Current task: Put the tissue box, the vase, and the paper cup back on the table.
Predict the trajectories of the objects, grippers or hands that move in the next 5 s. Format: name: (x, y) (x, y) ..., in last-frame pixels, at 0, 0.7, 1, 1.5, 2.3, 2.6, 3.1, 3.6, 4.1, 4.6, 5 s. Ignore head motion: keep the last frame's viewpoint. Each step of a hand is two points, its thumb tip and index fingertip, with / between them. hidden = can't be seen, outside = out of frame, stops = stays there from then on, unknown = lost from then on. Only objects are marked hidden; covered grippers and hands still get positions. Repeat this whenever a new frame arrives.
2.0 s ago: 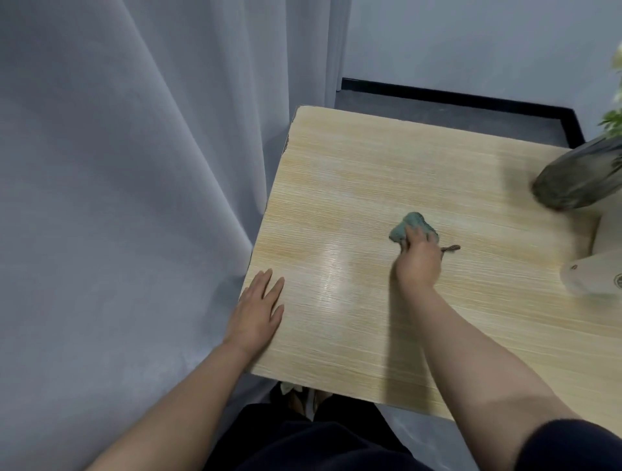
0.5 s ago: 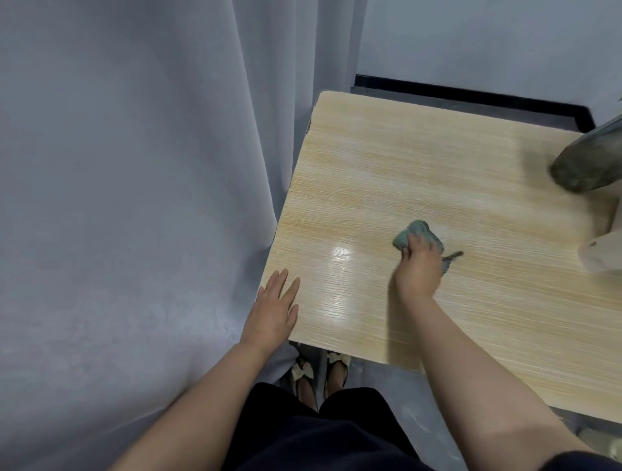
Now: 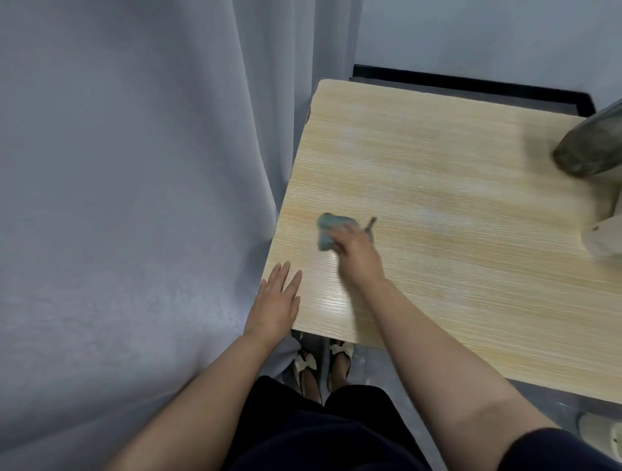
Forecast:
green cleaning cloth: (338, 231) (327, 246) (465, 263) (307, 275) (323, 281) (422, 305) (264, 301) (345, 312) (392, 320) (430, 328) (421, 325)
left hand: (296, 290)/(296, 264) (295, 291)/(296, 266) (294, 292)/(294, 267) (283, 322)/(287, 296) (273, 332)/(287, 303) (271, 338)/(286, 305) (241, 350)/(246, 321) (258, 342)/(263, 308) (292, 341)/(303, 309) (325, 336)/(337, 308) (346, 329)/(350, 313)
right hand: (335, 242)/(325, 231) (325, 259)/(313, 243) (458, 274)/(458, 256) (306, 287)/(294, 270) (320, 298)/(308, 279) (416, 319)/(417, 298) (264, 317)/(251, 302) (340, 335)/(329, 308) (384, 334)/(379, 310) (416, 344)/(415, 313) (406, 336)/(407, 309)

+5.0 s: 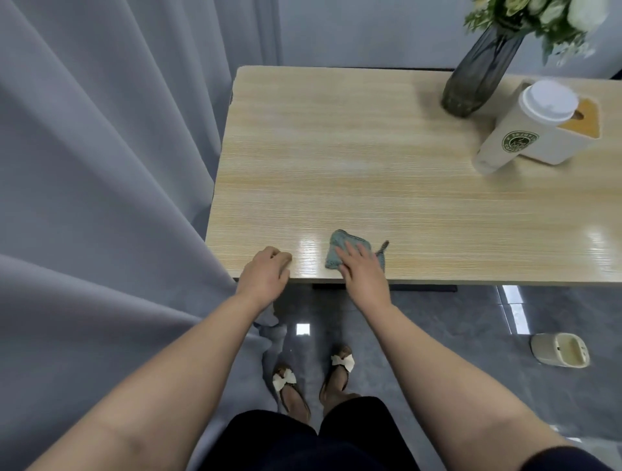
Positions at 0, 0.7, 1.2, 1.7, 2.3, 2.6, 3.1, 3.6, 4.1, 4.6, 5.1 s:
green cleaning cloth: (352, 251) (370, 242) (461, 174) outside hidden hidden hidden hidden outside outside (610, 470)
left hand: (286, 265)/(290, 254) (365, 226)/(366, 215) (478, 146)/(469, 148) outside unknown
right hand: (340, 262)/(339, 242) (378, 229)/(375, 223) (478, 146)/(476, 140) outside unknown

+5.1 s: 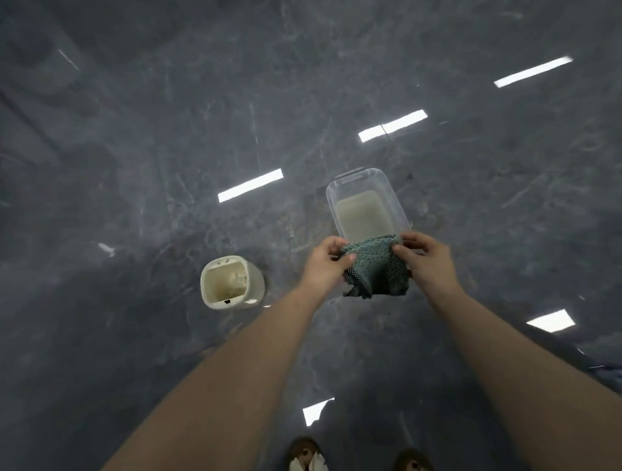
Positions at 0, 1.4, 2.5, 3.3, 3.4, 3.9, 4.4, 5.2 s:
left hand: (353, 255)/(349, 246) (352, 250)/(348, 228) unknown

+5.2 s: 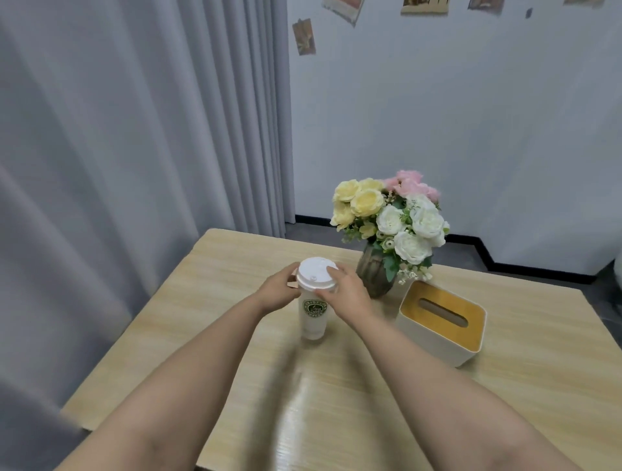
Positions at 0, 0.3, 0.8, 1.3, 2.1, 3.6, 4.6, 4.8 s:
white paper cup with lid: (315, 299) (270, 273) (212, 226) (211, 213) (208, 216) (206, 221) stops
gray glass vase with flowers: (379, 264) (379, 264) (379, 264) (379, 264) (379, 264) (379, 264) (376, 258) (352, 250)
left hand: (296, 291)/(305, 264) (254, 255)/(258, 241) (196, 208)/(203, 201) (194, 200)/(204, 193) (191, 202)/(197, 195) (260, 246)/(258, 228) (364, 285)/(364, 262) (344, 277)/(341, 253)
right hand: (316, 287)/(328, 263) (268, 267)/(282, 244) (205, 217)/(214, 204) (205, 204)/(211, 195) (201, 205)/(210, 195) (280, 253)/(302, 241) (357, 272)/(389, 268) (337, 266)/(366, 257)

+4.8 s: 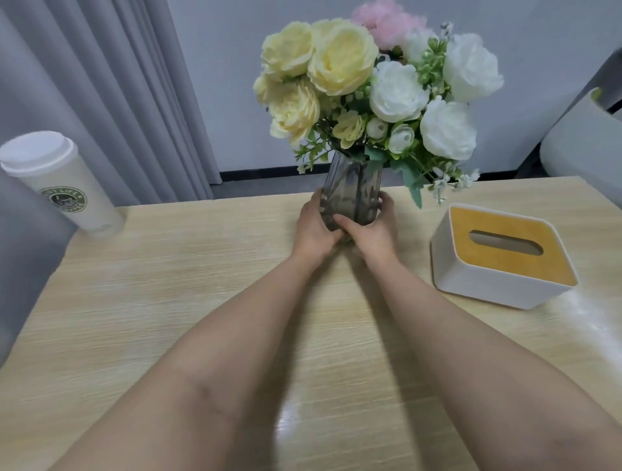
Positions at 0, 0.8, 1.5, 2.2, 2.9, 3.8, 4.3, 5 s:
gray glass vase with flowers: (353, 185) (148, 181) (145, 191) stops
white tissue box with wooden lid: (502, 255) (502, 255) (502, 255) (502, 255) (476, 254) (223, 264) (115, 287) (105, 286)
left hand: (354, 230)/(335, 195) (159, 223)/(132, 198) (157, 244)/(125, 219) (398, 248)/(369, 206) (490, 270)/(448, 228) (191, 302)/(168, 279) (55, 329)/(28, 297) (39, 303)/(33, 269)
right hand: (335, 215)/(372, 192) (136, 217)/(175, 180) (160, 227)/(200, 184) (449, 236)/(461, 198) (531, 268)/(543, 245) (239, 272)/(268, 234) (105, 298)/(152, 256) (92, 282)/(121, 240)

